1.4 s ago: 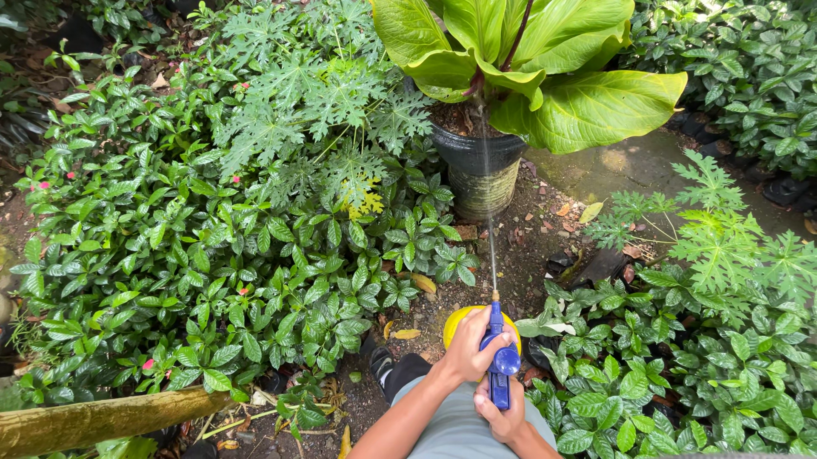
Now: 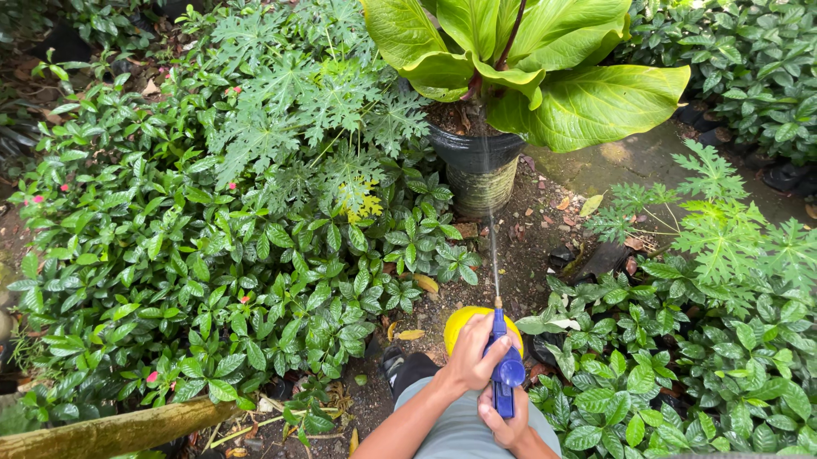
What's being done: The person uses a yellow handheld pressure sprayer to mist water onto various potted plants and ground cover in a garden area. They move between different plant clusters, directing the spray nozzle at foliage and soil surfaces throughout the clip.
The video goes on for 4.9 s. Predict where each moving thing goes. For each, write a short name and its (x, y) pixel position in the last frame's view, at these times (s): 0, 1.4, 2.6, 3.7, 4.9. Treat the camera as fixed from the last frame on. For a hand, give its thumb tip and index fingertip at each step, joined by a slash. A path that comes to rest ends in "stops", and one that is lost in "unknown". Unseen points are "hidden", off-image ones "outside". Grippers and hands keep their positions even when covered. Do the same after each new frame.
yellow pressure sprayer with blue pump head: (494, 352) (407, 326) (409, 336) (375, 339) (350, 334)
left hand: (507, 342)/(509, 336) (413, 301)/(412, 302) (432, 304)/(429, 308) (391, 310)/(388, 313) (350, 306)/(351, 308)
right hand: (484, 408)/(488, 407) (398, 367)/(402, 370) (411, 349)/(404, 369) (373, 360)/(374, 380) (352, 361)/(359, 379)

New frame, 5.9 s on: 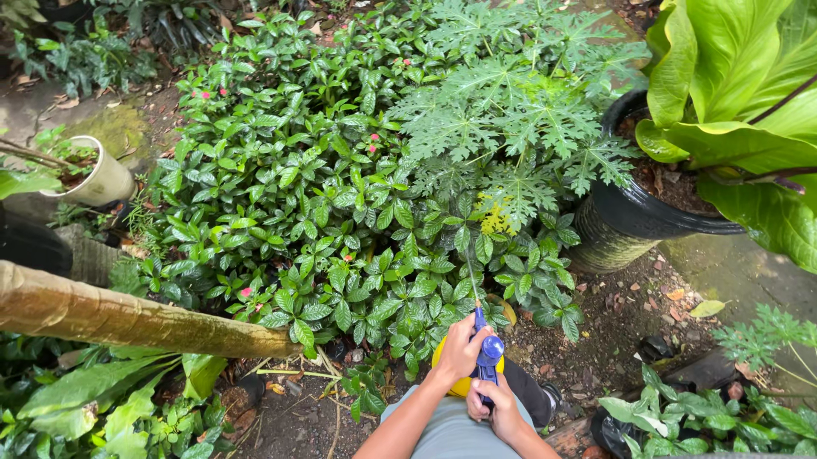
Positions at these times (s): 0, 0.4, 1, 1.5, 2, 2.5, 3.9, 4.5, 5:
yellow pressure sprayer with blue pump head: (481, 361) (498, 360) (522, 361) (529, 358) (526, 355) (526, 367) (533, 365) (608, 386) (639, 399)
left hand: (489, 328)/(487, 330) (513, 332)/(506, 335) (548, 346)/(541, 341) (555, 347)/(547, 342) (554, 342)/(546, 338) (553, 356)/(545, 352) (556, 349)/(547, 345) (642, 366)/(622, 363) (666, 370)/(652, 374)
right hand: (478, 382)/(483, 401) (494, 383)/(496, 404) (510, 388)/(504, 402) (507, 389)/(502, 403) (511, 386)/(505, 400) (511, 399)/(505, 412) (529, 400)/(525, 416) (604, 419)/(598, 437) (637, 423)/(627, 444)

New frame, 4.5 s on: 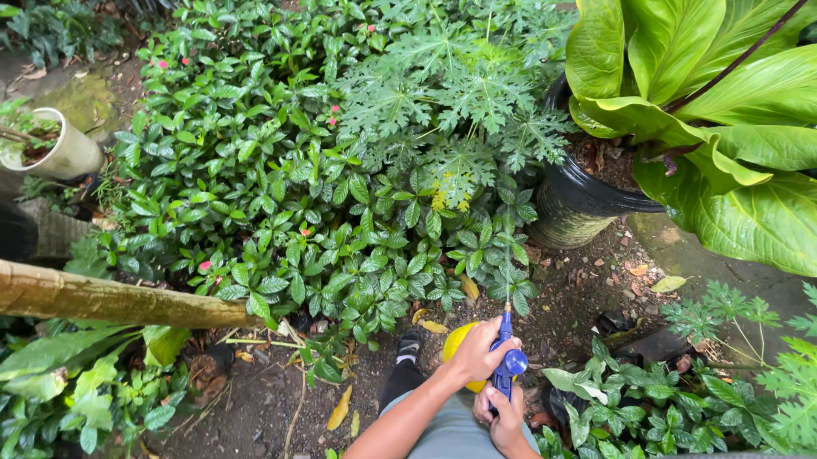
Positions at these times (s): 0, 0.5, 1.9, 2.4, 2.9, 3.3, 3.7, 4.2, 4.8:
yellow pressure sprayer with blue pump head: (495, 360) (525, 372) (513, 377) stops
left hand: (518, 342)/(505, 338) (543, 346)/(535, 349) (516, 334)/(514, 338) stops
right hand: (492, 391)/(488, 407) (527, 394)/(517, 413) (519, 376)/(512, 397) stops

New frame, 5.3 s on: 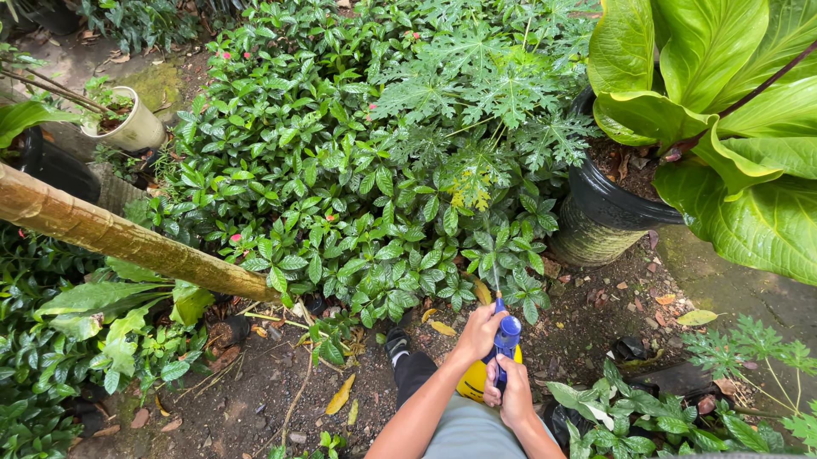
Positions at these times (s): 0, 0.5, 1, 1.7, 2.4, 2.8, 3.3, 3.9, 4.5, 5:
yellow pressure sprayer with blue pump head: (497, 356) (494, 352) (491, 349) (470, 315) (418, 271) (407, 272) (402, 277) (402, 282) (392, 286) (397, 295)
left hand: (504, 312)/(505, 318) (502, 309)/(502, 316) (500, 306)/(500, 314) (483, 276)/(484, 286) (444, 229)/(447, 243) (435, 229)/(437, 244) (427, 233)/(429, 249) (429, 244)/(429, 258) (425, 227)/(421, 242) (487, 230)/(455, 246)
right hand: (502, 356)/(494, 376) (501, 352)/(491, 372) (498, 349)/(489, 369) (477, 314)/(467, 332) (429, 253)/(417, 269) (418, 253)/(405, 268) (413, 260)/(398, 275) (414, 269)/(397, 283) (408, 282)/(394, 298) (417, 303)/(402, 319)

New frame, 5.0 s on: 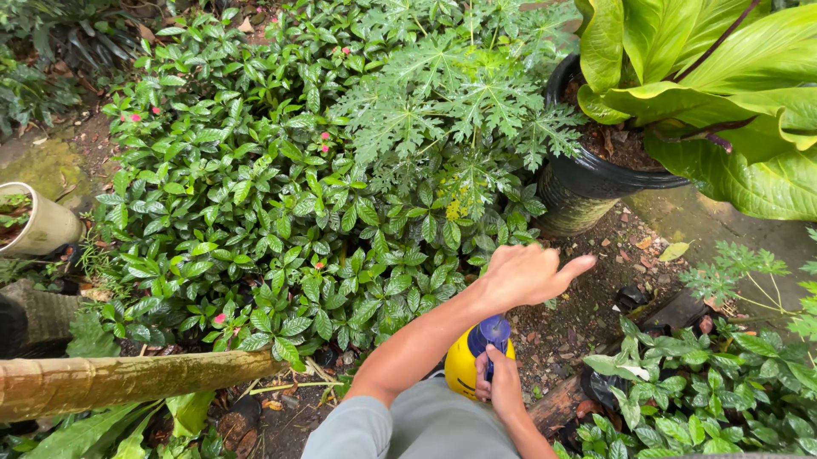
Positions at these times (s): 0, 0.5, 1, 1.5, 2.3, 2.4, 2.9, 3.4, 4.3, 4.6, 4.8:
left hand: (582, 269)/(535, 287) (576, 280)/(540, 286) (574, 275)/(538, 281) (573, 278)/(538, 281) (551, 298)/(521, 303) (550, 298)/(522, 300) (550, 299)/(522, 301) (549, 306)/(521, 309) (558, 289)/(527, 297) (565, 290)/(531, 292) (564, 278)/(529, 287)

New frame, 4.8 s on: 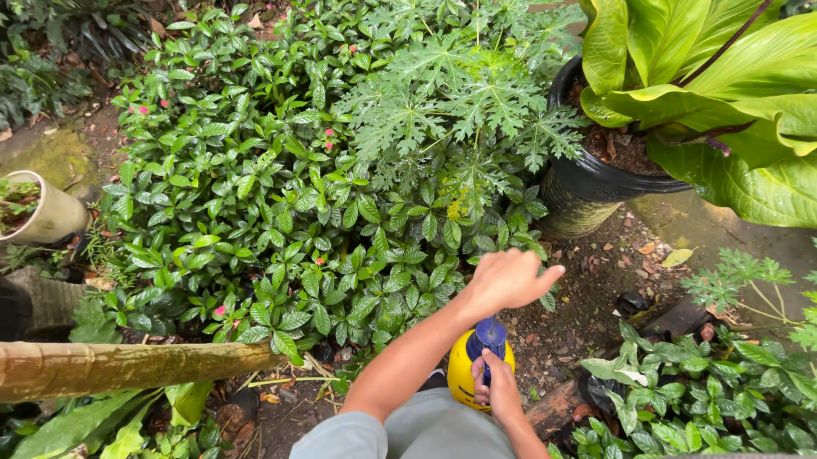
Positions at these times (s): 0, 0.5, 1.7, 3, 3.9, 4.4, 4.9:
yellow pressure sprayer with blue pump head: (484, 354) (479, 348) (480, 349) (477, 344) (481, 344) (477, 340) (474, 335)
left hand: (556, 276)/(522, 285) (553, 268)/(517, 280) (543, 256)/(515, 273) (474, 285)/(487, 289) (480, 287)/(484, 288) (466, 282)/(472, 282) (472, 282)/(468, 287)
right hand: (489, 351)/(478, 373) (485, 346)/(475, 370) (483, 342)/(474, 365) (487, 342)/(478, 367) (485, 342)/(478, 368) (481, 331)/(474, 357) (479, 326)/(472, 352)

